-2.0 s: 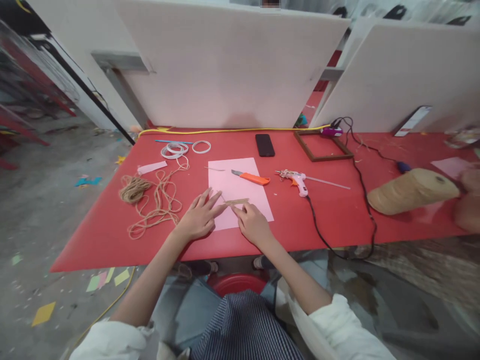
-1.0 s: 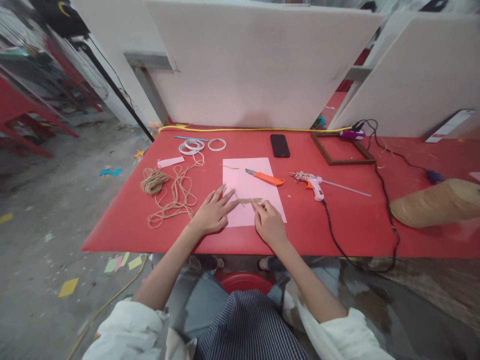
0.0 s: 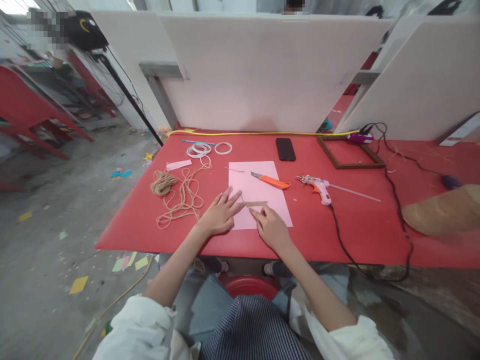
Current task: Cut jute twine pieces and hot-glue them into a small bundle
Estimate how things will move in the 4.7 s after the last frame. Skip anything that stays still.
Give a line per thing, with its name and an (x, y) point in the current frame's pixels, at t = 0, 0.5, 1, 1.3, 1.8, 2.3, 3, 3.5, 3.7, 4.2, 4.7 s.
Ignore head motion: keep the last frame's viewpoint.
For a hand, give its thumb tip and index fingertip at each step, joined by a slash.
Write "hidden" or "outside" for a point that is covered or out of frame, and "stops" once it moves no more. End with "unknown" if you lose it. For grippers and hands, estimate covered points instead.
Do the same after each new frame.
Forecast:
right hand: (258, 219)/(250, 210) (258, 219)/(249, 210) (258, 219)/(249, 210) (259, 219)/(249, 209) (261, 219)/(249, 210) (261, 220)/(249, 207) (261, 221)/(248, 208) (260, 219)/(250, 210) (260, 219)/(250, 210) (259, 217)/(250, 209) (323, 193)/(333, 193)

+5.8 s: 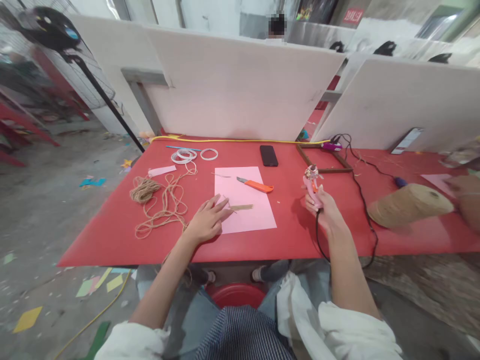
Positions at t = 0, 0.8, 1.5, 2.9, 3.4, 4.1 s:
pink hot glue gun: (311, 187) (269, 198) (260, 200) (257, 195) stops
right hand: (315, 186)/(307, 193) (259, 211)/(265, 208) (257, 212)/(257, 204) (254, 204)/(260, 196) stops

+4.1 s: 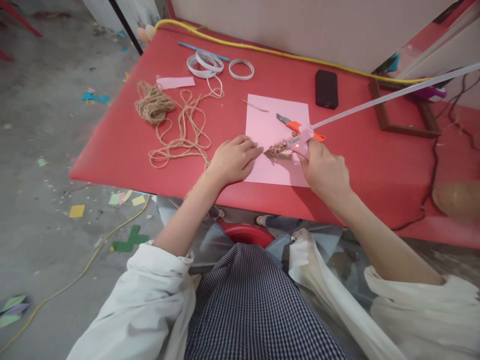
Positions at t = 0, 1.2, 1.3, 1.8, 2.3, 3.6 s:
pink hot glue gun: (300, 142) (301, 146) (301, 146) (322, 149) (319, 148) (307, 154)
left hand: (253, 160)/(264, 151) (253, 162)/(263, 153) (253, 161)/(263, 152) (253, 160)/(262, 152) (247, 147)/(250, 142) (256, 195)/(262, 179)
right hand: (299, 155)/(306, 144) (305, 158)/(309, 145) (305, 158)/(309, 146) (305, 164)/(314, 158) (324, 154)/(310, 157) (309, 158)/(305, 170)

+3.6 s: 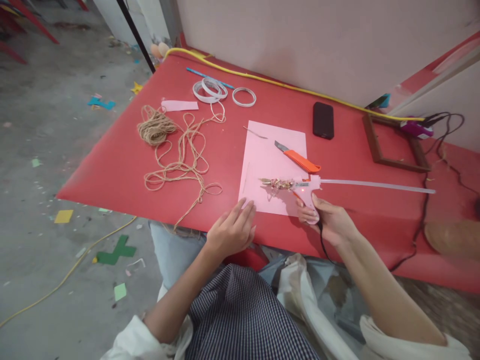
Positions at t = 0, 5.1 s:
left hand: (251, 225)/(258, 207) (342, 195)/(336, 182)

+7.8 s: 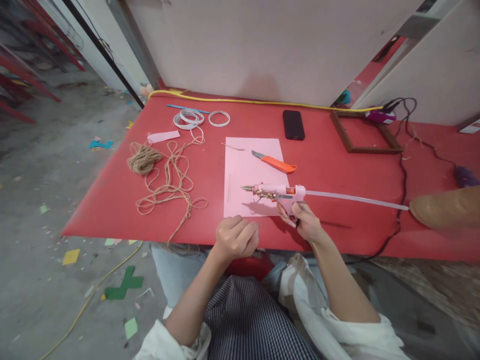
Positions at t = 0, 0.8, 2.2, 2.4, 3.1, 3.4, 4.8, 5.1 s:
pink hot glue gun: (287, 196) (278, 190) (275, 191) (279, 189) (274, 190) stops
left hand: (253, 227)/(257, 231) (252, 226)/(255, 229) (239, 219)/(242, 205) stops
right hand: (291, 203)/(284, 216) (282, 195)/(282, 209) (272, 194)/(279, 208) (278, 193)/(282, 206) (272, 194)/(274, 205) (270, 195)/(275, 207) (273, 194)/(277, 207) (274, 194)/(280, 208)

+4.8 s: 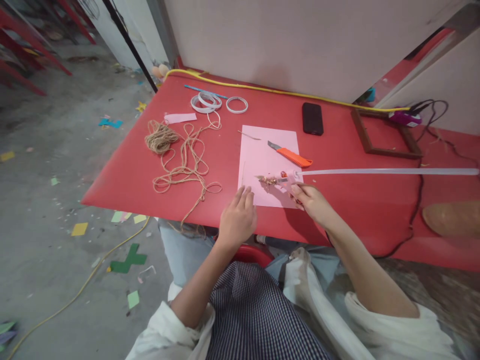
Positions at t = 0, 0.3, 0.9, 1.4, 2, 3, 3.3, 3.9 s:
pink hot glue gun: (291, 180) (291, 180) (337, 173) (336, 175) (314, 180) stops
left hand: (251, 205)/(254, 193) (252, 205)/(254, 193) (252, 206)/(255, 195) (261, 206)/(265, 186) (261, 202)/(264, 182) (243, 178)/(237, 178) (241, 175)/(238, 177) (250, 178)/(247, 183)
right hand: (289, 184)/(290, 198) (292, 184)/(294, 198) (340, 180)/(335, 193) (338, 178)/(328, 187) (319, 181)/(307, 193) (314, 182)/(303, 193) stops

